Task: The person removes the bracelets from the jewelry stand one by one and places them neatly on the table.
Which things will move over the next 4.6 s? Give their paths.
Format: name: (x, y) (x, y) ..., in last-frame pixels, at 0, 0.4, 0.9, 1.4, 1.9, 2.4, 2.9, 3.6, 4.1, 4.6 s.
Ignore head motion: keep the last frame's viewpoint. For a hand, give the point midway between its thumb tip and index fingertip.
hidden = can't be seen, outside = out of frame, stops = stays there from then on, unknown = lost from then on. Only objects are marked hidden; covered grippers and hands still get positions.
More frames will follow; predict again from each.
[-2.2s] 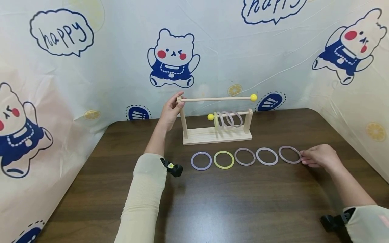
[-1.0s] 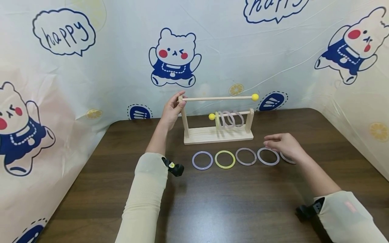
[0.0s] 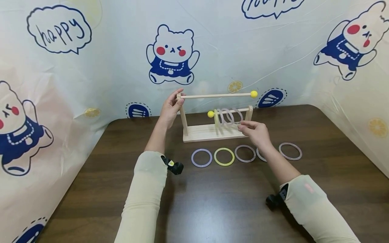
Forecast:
right hand: (234, 124) (223, 122) (216, 121) (211, 122) (209, 121) (210, 120) stops

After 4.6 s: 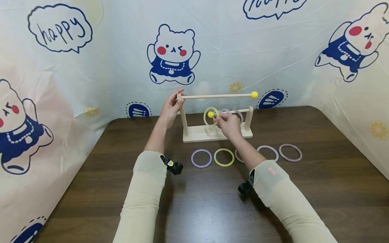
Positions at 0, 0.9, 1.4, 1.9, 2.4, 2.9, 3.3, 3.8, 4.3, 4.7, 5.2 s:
pale yellow bracelet: (211, 117) (206, 123) (204, 126) (201, 129) (201, 132) (200, 137) (199, 143) (198, 152) (196, 159) (197, 168) (196, 176)
right hand: (211, 118) (207, 122) (206, 125) (203, 128) (203, 132) (203, 136) (201, 141) (199, 148) (197, 155) (198, 162) (197, 170)

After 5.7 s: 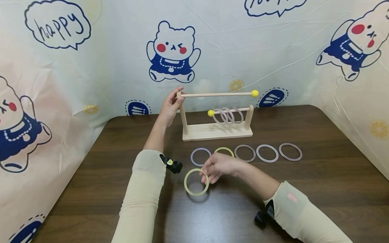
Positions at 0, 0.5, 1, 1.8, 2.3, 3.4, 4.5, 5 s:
right hand: (198, 176) (198, 179) (198, 179) (199, 177) (199, 173) (205, 159) (216, 125) (221, 116)

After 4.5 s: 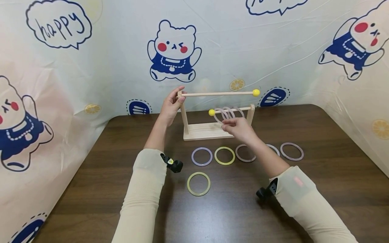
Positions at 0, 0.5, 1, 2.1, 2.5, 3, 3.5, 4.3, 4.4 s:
translucent pink bracelet: (221, 116) (221, 116) (221, 116) (221, 116) (220, 114) (217, 114) (214, 116) (214, 123) (215, 125)
right hand: (217, 125) (222, 116) (224, 114) (220, 116) (220, 114) (219, 114) (217, 115) (217, 123) (218, 124)

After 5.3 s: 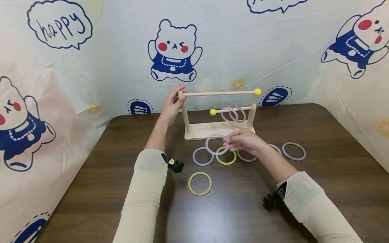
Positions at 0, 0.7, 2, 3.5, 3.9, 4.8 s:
translucent pink bracelet: (217, 144) (223, 157) (229, 179) stops
right hand: (221, 140) (224, 152) (231, 171) (232, 115) (229, 115) (222, 114)

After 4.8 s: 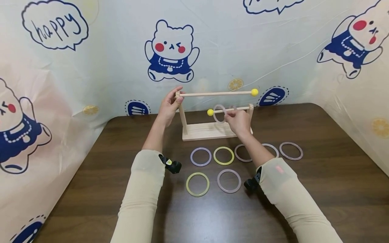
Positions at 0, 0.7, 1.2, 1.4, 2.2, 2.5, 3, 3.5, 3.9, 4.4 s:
translucent pink bracelet: (219, 114) (215, 114) (211, 117) (211, 117) (212, 121) (213, 124) (217, 132) (220, 138) (225, 142) (235, 146)
right hand: (219, 114) (217, 115) (213, 115) (214, 115) (216, 121) (217, 124) (221, 130) (223, 137) (230, 141) (239, 145)

